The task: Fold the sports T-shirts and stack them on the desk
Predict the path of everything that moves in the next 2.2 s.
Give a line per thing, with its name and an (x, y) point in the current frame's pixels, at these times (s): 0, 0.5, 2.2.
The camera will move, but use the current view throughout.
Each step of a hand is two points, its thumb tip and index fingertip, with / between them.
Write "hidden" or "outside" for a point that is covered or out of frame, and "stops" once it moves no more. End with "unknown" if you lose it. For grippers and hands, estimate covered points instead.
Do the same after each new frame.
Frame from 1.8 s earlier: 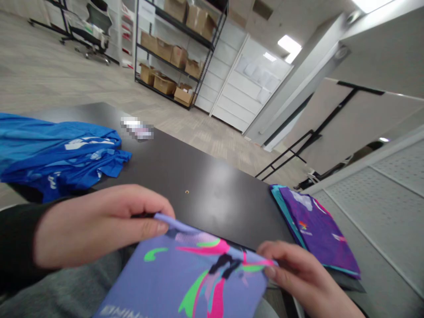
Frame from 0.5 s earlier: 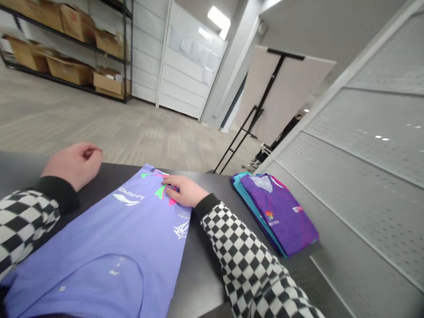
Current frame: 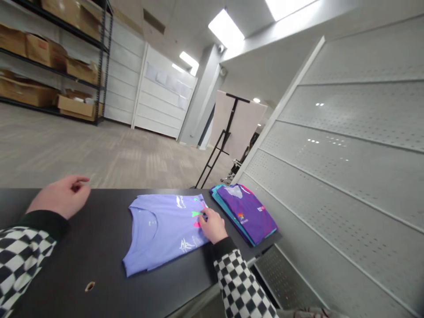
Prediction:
lavender T-shirt with pink and green print: (169, 230) (183, 248) (263, 263)
left hand: (91, 186)/(91, 182) (140, 218)/(150, 208) (250, 176)/(242, 170)
right hand: (201, 216)/(201, 213) (215, 264)/(211, 264) (284, 195)/(276, 192)

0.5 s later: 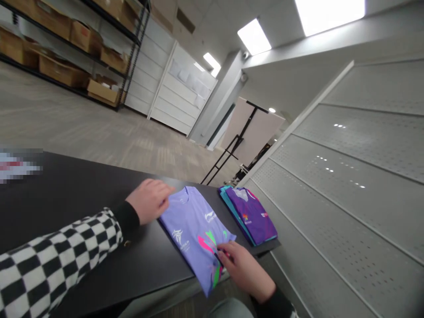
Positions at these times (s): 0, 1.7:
lavender T-shirt with pink and green print: (197, 231) (269, 252)
left hand: (167, 199)/(173, 193) (269, 179)/(261, 173)
right hand: (222, 251)/(217, 250) (292, 202)/(284, 199)

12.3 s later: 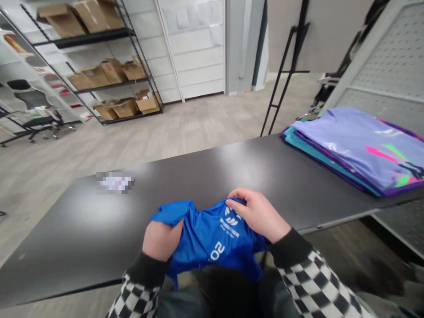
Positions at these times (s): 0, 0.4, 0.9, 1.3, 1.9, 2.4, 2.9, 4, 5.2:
blue marathon T-shirt: (209, 237) (204, 230) (205, 231) (187, 228) (194, 241) (194, 244) (201, 240) (210, 212) (211, 211)
left hand: (181, 213)/(186, 213) (186, 226)/(189, 215) (182, 234)/(181, 220) (149, 216)/(146, 221) (186, 214)/(188, 202) (186, 227)/(177, 201) (183, 220)/(176, 196) (186, 178)/(176, 167) (178, 181)/(176, 181)
right hand: (227, 201)/(227, 204) (223, 196)/(221, 200) (223, 197)/(222, 200) (223, 194)/(221, 196) (220, 202)/(220, 203) (207, 194)/(210, 185) (240, 211)/(243, 193) (225, 170)/(224, 158) (274, 174)/(271, 172)

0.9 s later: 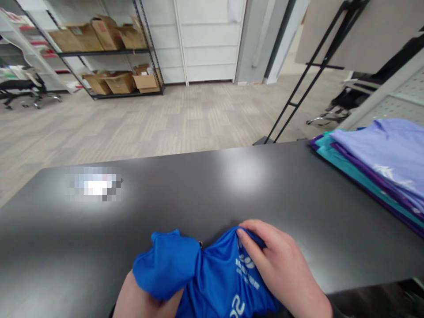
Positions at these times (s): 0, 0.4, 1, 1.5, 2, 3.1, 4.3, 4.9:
blue marathon T-shirt: (212, 278) (189, 274) (196, 286) (193, 286) (202, 277) (215, 232) (216, 234) (218, 237)
left hand: (178, 272)/(178, 248) (135, 248)/(131, 250) (187, 246)/(190, 225) (186, 263)/(175, 219) (182, 250)/(173, 212) (188, 188)/(177, 169) (179, 193)/(176, 189) (103, 235)/(115, 219)
right hand: (241, 231)/(237, 230) (243, 226)/(237, 226) (236, 237)/(233, 234) (219, 222)/(223, 207) (259, 247)/(262, 219) (239, 183)/(237, 165) (304, 199)/(297, 192) (313, 199)/(301, 192)

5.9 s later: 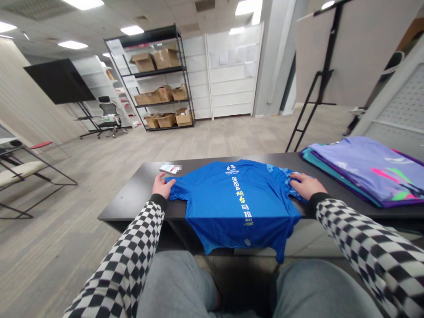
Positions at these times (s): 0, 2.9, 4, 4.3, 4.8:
right hand: (291, 181)/(288, 178) (292, 182)/(286, 176) (299, 175)/(303, 167) (305, 178)/(301, 173) (309, 176)/(305, 171)

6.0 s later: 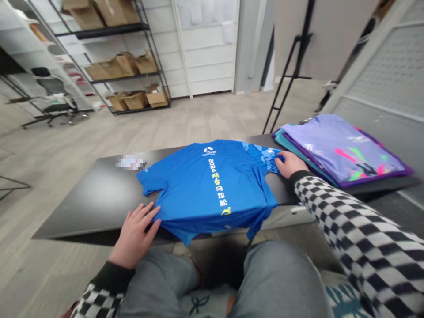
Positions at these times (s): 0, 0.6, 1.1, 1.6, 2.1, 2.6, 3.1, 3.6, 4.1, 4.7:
blue marathon T-shirt: (209, 185) (201, 189) (202, 188) (201, 189) (202, 188) (202, 190) (199, 188) (201, 188) (198, 191) (198, 186)
left hand: (157, 223)/(163, 209) (272, 230)/(274, 228) (279, 212)/(277, 221) (263, 212)/(264, 199) (186, 209)/(184, 192) (172, 201)/(170, 190) (282, 205)/(279, 204) (281, 201)/(280, 192) (160, 185)/(153, 176) (219, 207)/(222, 197)

